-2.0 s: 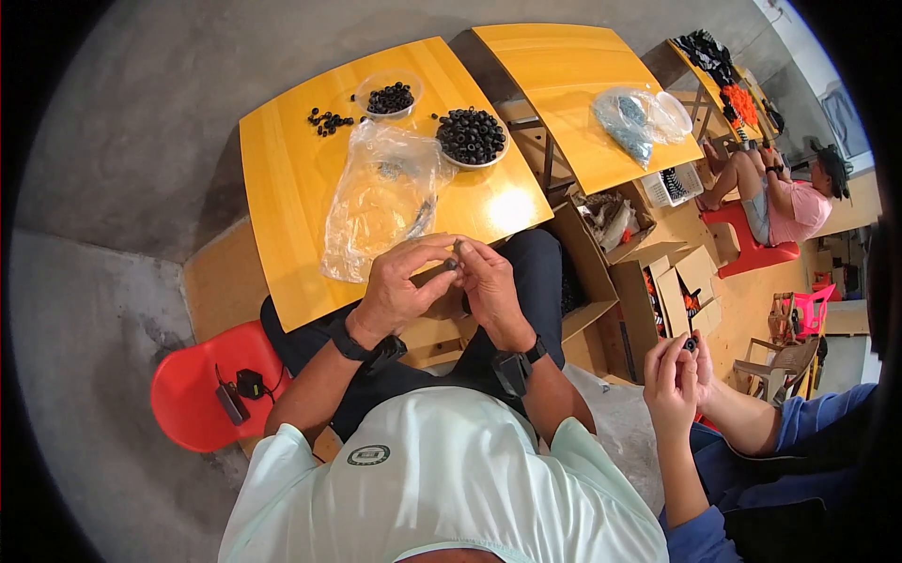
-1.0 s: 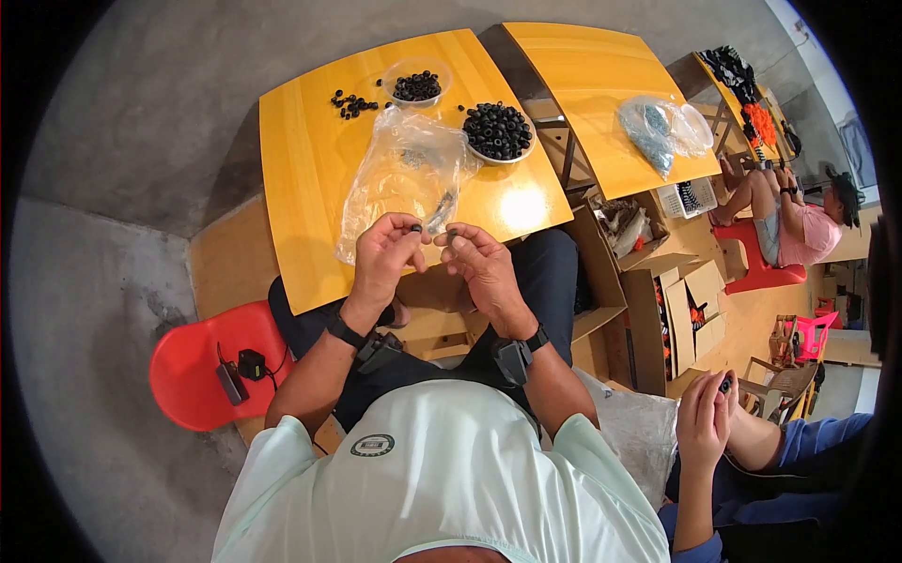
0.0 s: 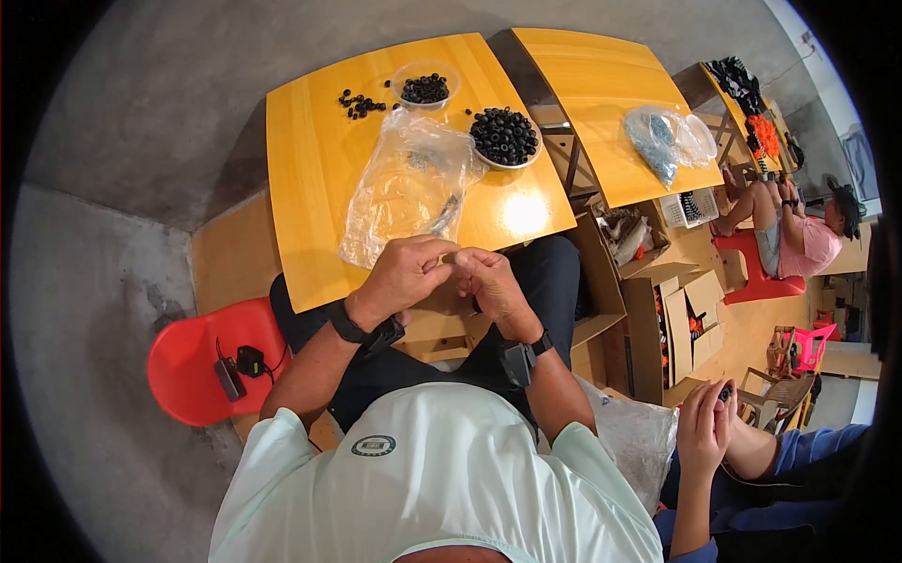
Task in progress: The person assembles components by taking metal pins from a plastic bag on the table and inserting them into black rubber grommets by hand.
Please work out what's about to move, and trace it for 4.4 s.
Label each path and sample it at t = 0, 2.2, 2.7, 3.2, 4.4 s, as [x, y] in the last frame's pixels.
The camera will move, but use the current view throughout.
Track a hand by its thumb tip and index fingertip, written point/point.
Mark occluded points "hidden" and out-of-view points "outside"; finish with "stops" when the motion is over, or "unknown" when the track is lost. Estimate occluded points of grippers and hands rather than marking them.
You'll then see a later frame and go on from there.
small black rubber grommet: hidden hidden hidden [403, 252] [425, 248]
small metal pin: hidden hidden [409, 156] [433, 234] hidden
left hand: [448, 266]/[457, 250] [408, 172]/[403, 164] [411, 170]/[408, 165] [427, 239]/[424, 230] [433, 253]/[444, 229]
right hand: [461, 256]/[451, 260] [508, 222]/[497, 220] [466, 232]/[455, 233] [440, 242]/[434, 234] [455, 250]/[440, 249]

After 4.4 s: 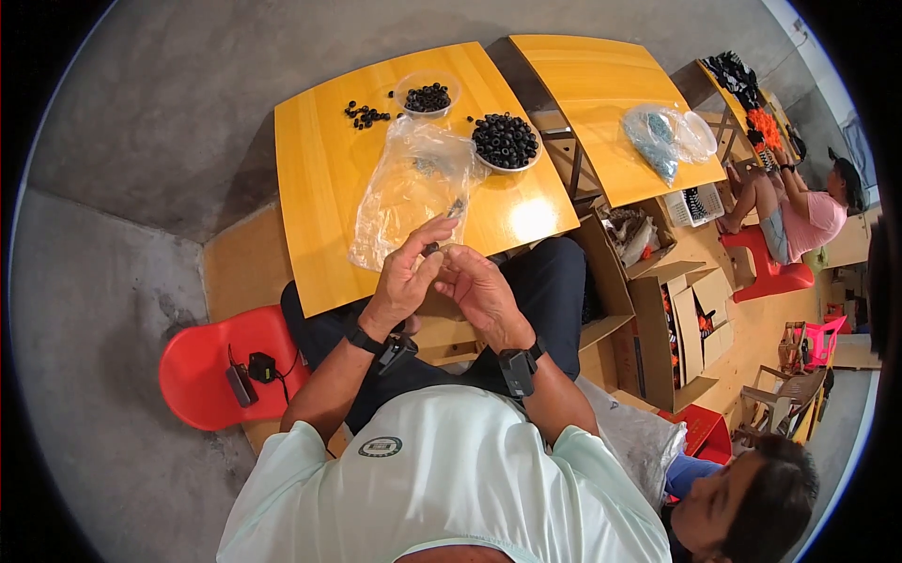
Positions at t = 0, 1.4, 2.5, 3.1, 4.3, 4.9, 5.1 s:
black rubber grommet: hidden [445, 260] [447, 253] [444, 255] [467, 245] [454, 242] [453, 244]
left hand: [437, 253]/[448, 230] [434, 261]/[435, 252] [440, 260]/[441, 246] [442, 261]/[445, 245] [360, 133]/[359, 128] [356, 150]/[352, 153] [391, 188]/[394, 198]
right hand: [459, 250]/[444, 250] [462, 262]/[451, 259] [466, 253]/[453, 250] [459, 250]/[444, 248] [476, 246]/[467, 250] [465, 243]/[459, 249] [461, 243]/[454, 251]

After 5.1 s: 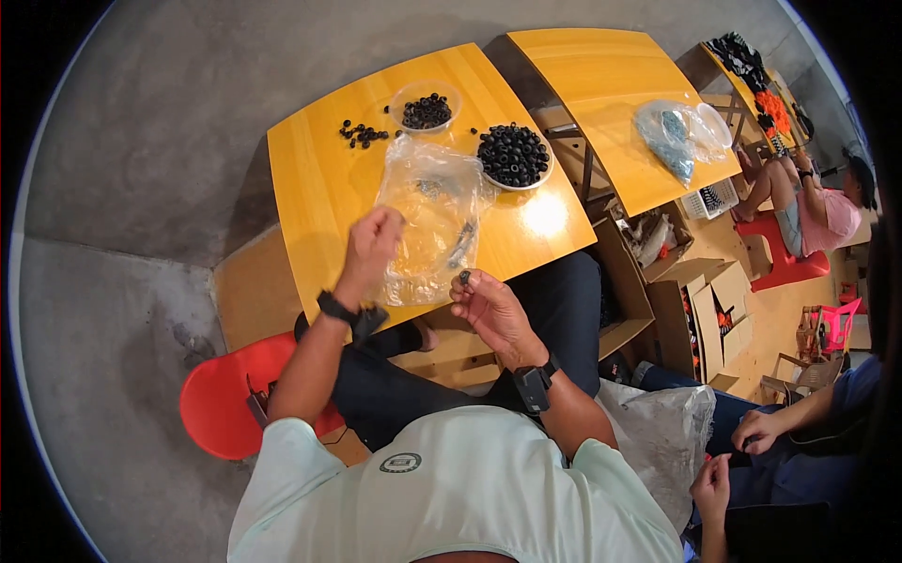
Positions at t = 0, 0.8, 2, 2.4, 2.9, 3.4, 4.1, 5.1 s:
black rubber grommet: [465, 277] [461, 284] [465, 279] [465, 283] [465, 288] [465, 292] hidden [469, 299]
left hand: [395, 217]/[399, 226] [451, 277]/[454, 282] [461, 283]/[463, 273] [461, 285]/[463, 276] [459, 297]/[462, 286] [468, 308]/[472, 286] [469, 300]/[472, 284] [469, 309]/[472, 290]
right hand: [474, 276]/[467, 284] [472, 287]/[458, 283] [470, 284]/[460, 276] [472, 282]/[455, 282] [471, 287]/[456, 293] [474, 292]/[455, 292] [466, 295]/[450, 291] [482, 296]/[463, 291]

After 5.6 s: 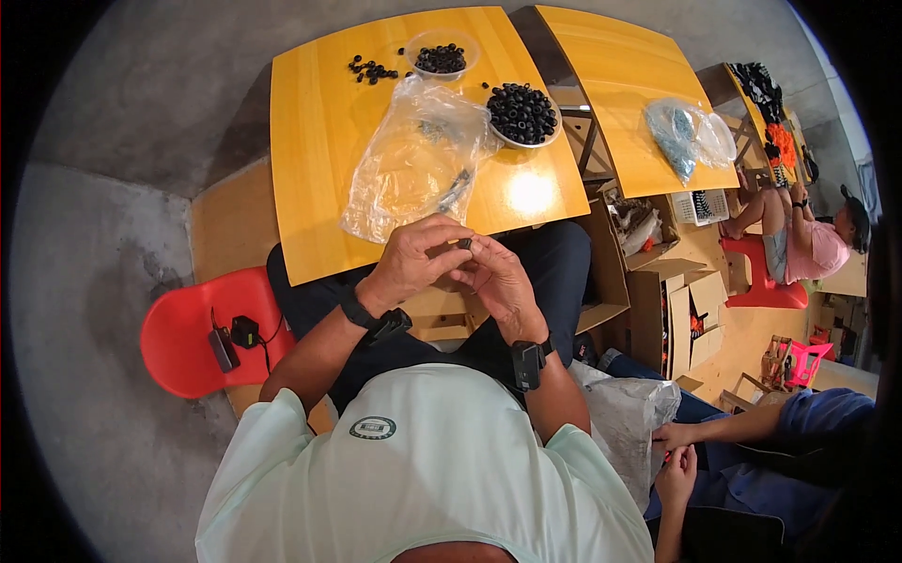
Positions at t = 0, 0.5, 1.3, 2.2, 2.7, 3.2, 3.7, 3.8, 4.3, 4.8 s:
left hand: [463, 253]/[471, 235] [402, 145]/[401, 137] [372, 96]/[363, 93] [363, 84]/[356, 79] [360, 94]/[355, 96] [376, 153]/[388, 158] [424, 145]/[419, 134] [428, 145]/[420, 138] [426, 136]/[418, 138] [425, 132]/[418, 134]
right hand: [478, 244]/[463, 237] [615, 249]/[612, 238] [589, 291]/[583, 290] [606, 262]/[598, 257] [599, 246]/[591, 242] [448, 211]/[438, 216] [466, 219]/[454, 224] stops

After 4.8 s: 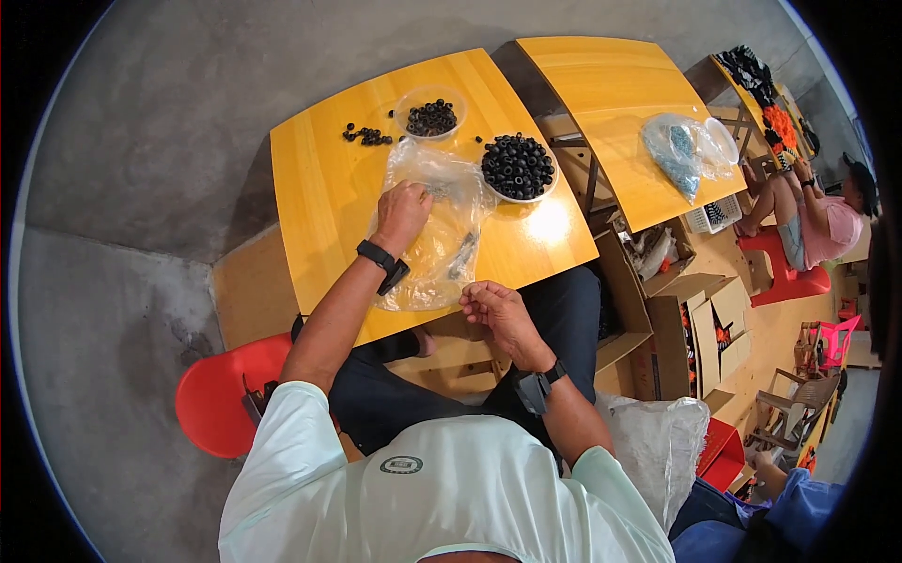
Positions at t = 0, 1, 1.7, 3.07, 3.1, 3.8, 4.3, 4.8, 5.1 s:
left hand: [429, 195]/[422, 196] [421, 190]/[418, 191] [424, 193]/[418, 192] [434, 257]/[433, 245] [433, 258]/[433, 246] [436, 261]/[436, 250] [434, 261]/[435, 252] [424, 251]/[424, 248] [429, 253]/[428, 246]
right hand: [476, 286]/[466, 292] [474, 287]/[466, 291] [472, 286]/[461, 292] [452, 251]/[444, 253] [452, 251]/[443, 253] [445, 258]/[440, 260] stops

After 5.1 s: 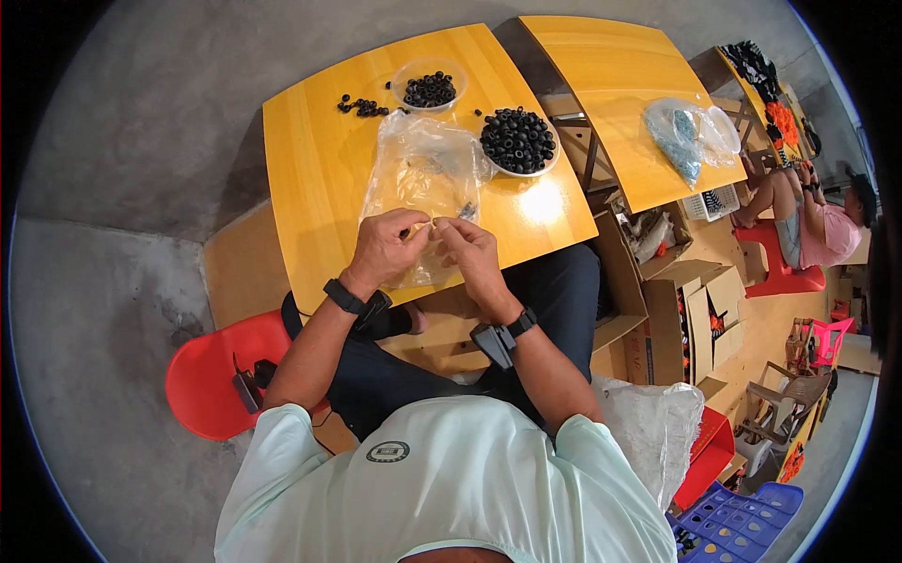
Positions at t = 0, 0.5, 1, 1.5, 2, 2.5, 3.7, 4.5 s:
black rubber grommet: [402, 230] [414, 236] [417, 245] [419, 254] [438, 245] hidden [445, 261] [438, 278]
small metal pin: [431, 222] [451, 250] hidden hidden hidden hidden hidden hidden
left hand: [426, 226]/[425, 218] [421, 242]/[436, 226] [443, 257]/[455, 224] [437, 253]/[435, 240] [416, 235]/[413, 228] [434, 251]/[436, 241] [438, 274]/[448, 256] [435, 290]/[454, 272]
right hand: [439, 228]/[435, 227] [464, 244]/[456, 245] [457, 246]/[445, 240] [450, 240]/[441, 237] [449, 237]/[440, 236] [445, 248]/[436, 243] [448, 268]/[449, 236] [448, 278]/[437, 259]

